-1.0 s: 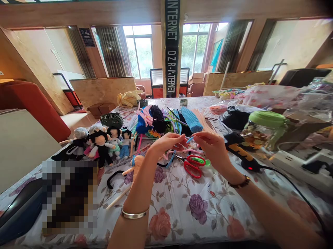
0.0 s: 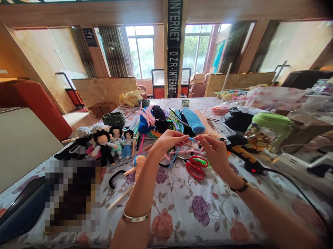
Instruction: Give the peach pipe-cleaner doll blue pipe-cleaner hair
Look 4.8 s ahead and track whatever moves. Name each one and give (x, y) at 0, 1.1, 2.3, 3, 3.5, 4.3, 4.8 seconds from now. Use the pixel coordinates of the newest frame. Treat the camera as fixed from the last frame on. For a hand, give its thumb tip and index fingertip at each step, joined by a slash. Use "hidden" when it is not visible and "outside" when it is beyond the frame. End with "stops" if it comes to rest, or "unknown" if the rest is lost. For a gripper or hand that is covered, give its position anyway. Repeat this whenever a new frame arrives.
peach pipe-cleaner doll: (139, 168) (139, 168) (139, 168) (139, 168) (136, 183) (143, 177) (182, 167)
short blue pipe-cleaner piece: (191, 140) (191, 140) (191, 139) (191, 143) (185, 144) stops
left hand: (194, 136)/(190, 141) (195, 134)/(188, 140) (197, 135)/(190, 140) (197, 140)/(190, 146) (167, 153)/(162, 149) (146, 163)/(145, 156) (172, 151)/(170, 141)
right hand: (199, 137)/(194, 141) (193, 140)/(192, 146) (192, 140)/(191, 144) (190, 145)/(190, 147) (186, 147)/(185, 149) (185, 151)/(184, 154) (189, 148)/(187, 152)

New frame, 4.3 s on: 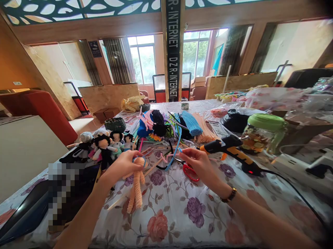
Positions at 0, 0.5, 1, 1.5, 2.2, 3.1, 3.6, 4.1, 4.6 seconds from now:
peach pipe-cleaner doll: (137, 178) (159, 168) (187, 156) (185, 155) (185, 156) (186, 161) (186, 161) (183, 160) (181, 160)
short blue pipe-cleaner piece: (181, 149) (182, 148) (188, 142) (189, 142) (187, 142) stops
left hand: (143, 166)/(143, 159) (166, 154)/(165, 144) (189, 144)/(186, 140) (183, 144)/(178, 131) (187, 149)/(180, 135) (191, 152)/(184, 135) (190, 152)/(185, 135) (187, 148)/(184, 136) (185, 147)/(184, 138)
right hand: (180, 153)/(180, 156) (183, 151)/(182, 154) (188, 146)/(187, 150) (190, 145)/(188, 149) (190, 144)/(189, 148) (190, 146)/(187, 141) (190, 147)/(187, 143) (188, 150)/(185, 143) (186, 152)/(186, 139)

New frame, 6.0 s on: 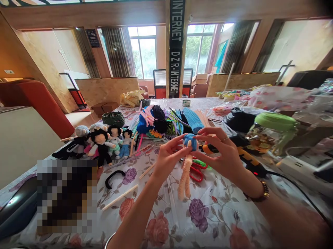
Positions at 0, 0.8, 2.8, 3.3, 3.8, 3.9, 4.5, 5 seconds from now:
peach pipe-cleaner doll: (188, 162) (179, 155) (181, 158) (182, 159) stops
black and orange hot glue gun: (241, 147) (241, 147) (239, 134) (236, 134) (233, 133) stops
left hand: (192, 147)/(190, 135) (179, 139)/(176, 130) (184, 145)/(179, 134) (186, 146)/(182, 135) stops
right hand: (193, 150)/(193, 139) (193, 173)/(190, 171) (224, 148)/(224, 145) unknown

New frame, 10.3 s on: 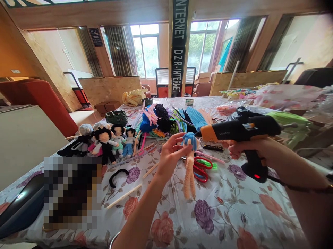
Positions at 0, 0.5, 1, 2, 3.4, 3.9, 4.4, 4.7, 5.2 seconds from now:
black and orange hot glue gun: (245, 131) (241, 130) (241, 127) (241, 135) (242, 145) (244, 144) stops
left hand: (194, 145)/(189, 136) (193, 144)/(189, 136) (193, 145)/(188, 136) (187, 140)/(182, 134) stops
right hand: (228, 149)/(231, 149) (224, 147)/(228, 150) (225, 143)/(225, 145) (230, 153)/(231, 157) (234, 152)/(237, 153) (242, 151)/(258, 158) (211, 173)/(215, 182) (205, 175)/(207, 182) (200, 153)/(201, 155)

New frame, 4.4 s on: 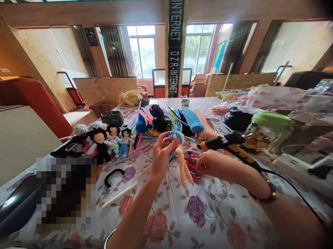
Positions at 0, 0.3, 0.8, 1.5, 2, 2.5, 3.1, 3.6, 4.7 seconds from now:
peach pipe-cleaner doll: (181, 156) (180, 155) (182, 157) (188, 158) stops
short blue pipe-cleaner piece: hidden hidden (193, 147) (193, 138) (192, 139) (195, 138) (192, 140) stops
left hand: (179, 138)/(175, 134) (179, 139)/(174, 134) (181, 139)/(176, 134) (187, 143)/(181, 136) (187, 143)/(182, 136) (189, 145)/(183, 136) stops
right hand: (204, 171)/(208, 179) (198, 173)/(200, 179) (193, 151)/(195, 154) (193, 140)/(194, 142) (192, 140)/(193, 142) (194, 138)/(195, 142) (192, 140)/(193, 145) (191, 141)/(193, 145) (194, 142)/(190, 140)

